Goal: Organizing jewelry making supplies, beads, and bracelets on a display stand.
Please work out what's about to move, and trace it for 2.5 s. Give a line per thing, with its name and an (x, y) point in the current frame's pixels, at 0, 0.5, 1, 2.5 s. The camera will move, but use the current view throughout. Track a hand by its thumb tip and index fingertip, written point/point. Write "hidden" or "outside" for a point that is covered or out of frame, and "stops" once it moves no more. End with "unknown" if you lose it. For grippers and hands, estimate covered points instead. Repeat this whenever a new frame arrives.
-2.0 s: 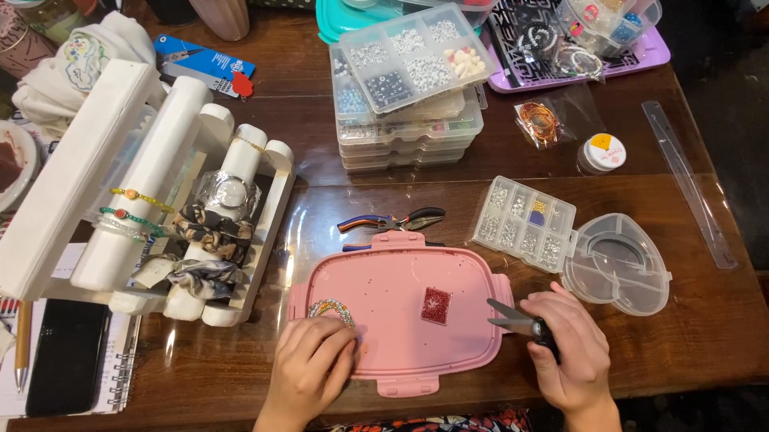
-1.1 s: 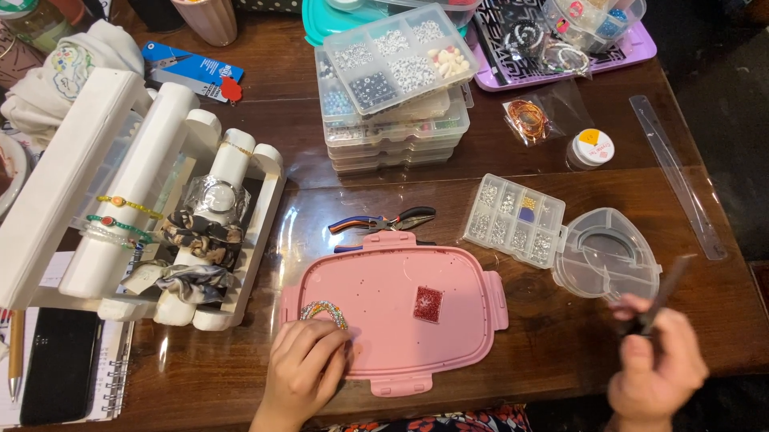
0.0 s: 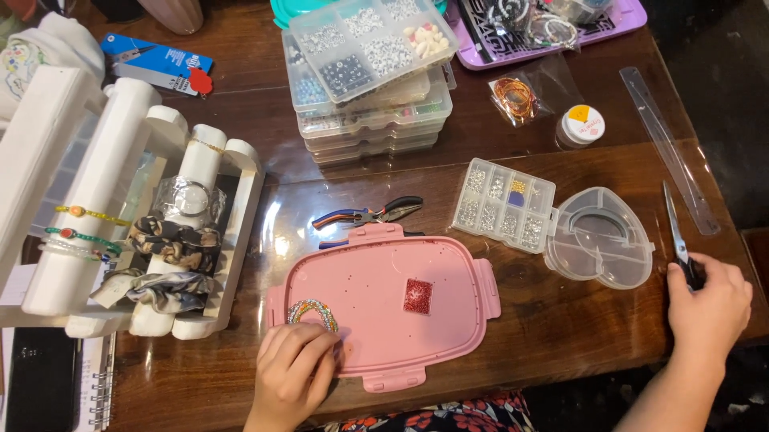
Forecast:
black-handled scissors: (682, 254) (678, 259) (667, 259) (667, 259)
right hand: (675, 268)/(692, 256) (674, 272)/(689, 261) (631, 278)/(658, 238) (575, 279)/(586, 237)

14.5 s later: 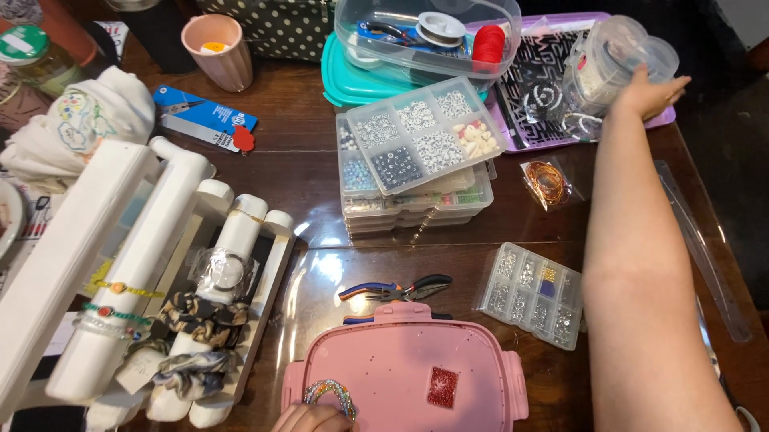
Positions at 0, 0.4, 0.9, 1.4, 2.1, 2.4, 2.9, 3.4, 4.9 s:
clear heart-shaped plastic box: (637, 54) (652, 66) stops
multicolored beaded coil bracelet: (328, 398) (335, 409) (335, 409) (343, 430) outside outside outside outside outside
left hand: (354, 413)/(351, 425) outside outside/(373, 430) (380, 352)/(381, 342) (322, 419)/(331, 389) (324, 405)/(322, 406) outside outside outside
right hand: (645, 65)/(694, 77) (565, 155)/(579, 143) (579, 184)/(614, 149) (504, 299)/(501, 293) (476, 344)/(470, 340) (473, 345)/(467, 342) (457, 365)/(453, 359) outside/(426, 425) outside

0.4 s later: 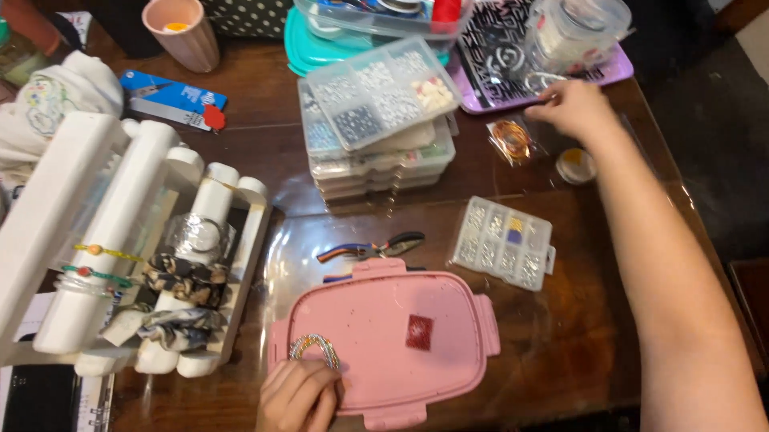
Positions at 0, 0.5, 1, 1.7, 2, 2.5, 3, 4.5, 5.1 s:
multicolored beaded coil bracelet: (314, 353) (313, 350) (319, 366) (312, 375) (318, 385) (331, 392) (407, 376) (418, 368) (415, 363)
left hand: (329, 373)/(341, 373) (345, 381)/(349, 368) (351, 296)/(352, 288) (305, 369)/(312, 342) (308, 358)/(306, 360) (322, 391)/(326, 378) (403, 375)/(403, 367) (389, 380)/(385, 380) (156, 347)/(145, 346)
right hand: (526, 114)/(539, 103) (542, 143)/(573, 108) (466, 245)/(465, 240) (443, 287)/(438, 285) (441, 289)/(435, 287) (427, 308)/(424, 304) (403, 390)/(398, 359) (408, 373)/(409, 365) (406, 369)/(407, 362)

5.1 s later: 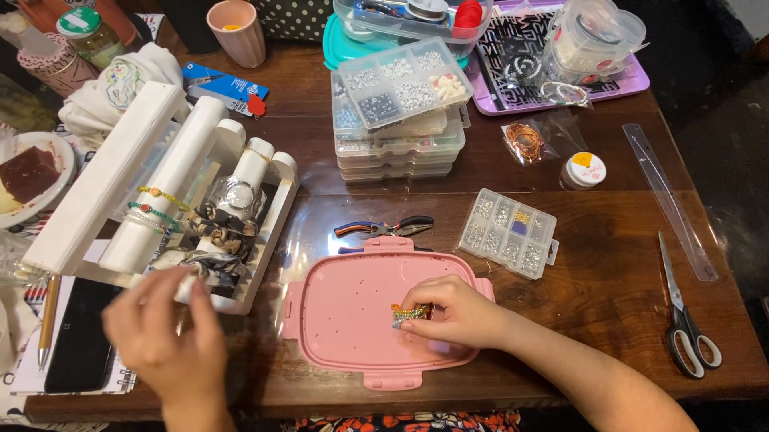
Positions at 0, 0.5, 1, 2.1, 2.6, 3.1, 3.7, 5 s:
yellow beaded bracelet: (162, 194) (162, 194) (162, 194) (162, 194) (162, 194) (163, 193) (160, 189) (167, 176)
green beaded bracelet: (153, 211) (153, 211) (153, 211) (153, 211) (153, 211) (151, 210) (148, 206) (156, 192)
clear beaded bracelet: (147, 222) (147, 222) (147, 222) (147, 222) (147, 222) (145, 220) (142, 215) (149, 202)
left hand: (193, 273)/(185, 270) (144, 257)/(119, 243) (157, 250)/(133, 230) (145, 237)/(135, 245) (135, 238)/(128, 239) (140, 239)/(121, 233) (146, 234)/(111, 231) (143, 227)/(113, 239)

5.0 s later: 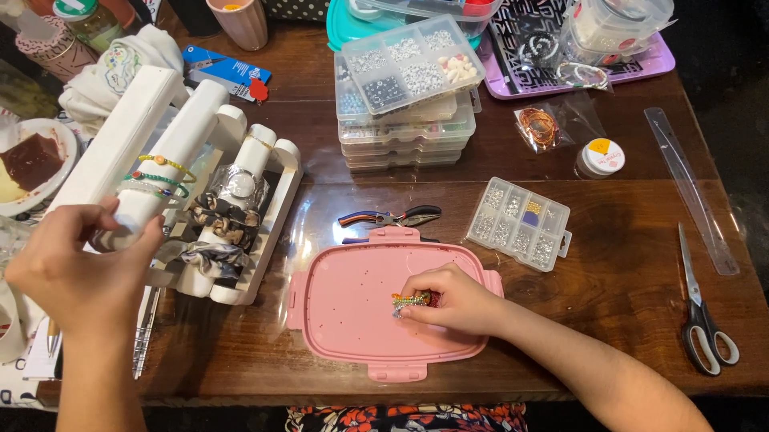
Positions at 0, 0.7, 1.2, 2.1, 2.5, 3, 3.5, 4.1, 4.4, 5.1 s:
multicolored beaded coil bracelet: (412, 301) (413, 300) (432, 256) (483, 197) (484, 195) (492, 194) (502, 187) (507, 185) stops
white bracelet display bar: (163, 164) (150, 168) (320, 251) (423, 230) (427, 222) (439, 222) (452, 215) (455, 214) (455, 213) (459, 207)
yellow beaded bracelet: (165, 163) (156, 156) (324, 253) (426, 232) (422, 225) (431, 224) (442, 218) (446, 218) (447, 216) (451, 209)
green beaded bracelet: (154, 180) (144, 178) (299, 276) (400, 235) (397, 228) (407, 226) (413, 214) (420, 219) (422, 216) (425, 210)
clear beaded bracelet: (147, 190) (138, 190) (284, 290) (386, 239) (384, 230) (395, 233) (401, 219) (408, 215) (410, 214) (416, 210)
left hand: (144, 216)/(113, 227) (147, 213)/(121, 246) (279, 338)/(256, 339) (355, 265)/(346, 257) (390, 257)/(376, 185) (408, 248)/(410, 194) (398, 240)/(401, 190) (401, 237)/(399, 204) (396, 228)/(395, 205) (391, 219)/(386, 190)
right hand: (401, 314)/(403, 311) (401, 313)/(403, 310) (438, 250)/(430, 249) (521, 204)/(495, 197) (514, 204)/(499, 196) (524, 202)/(509, 192) (539, 198)/(519, 188) (543, 197)/(526, 186) (544, 196)/(528, 186) (547, 192)/(527, 184)

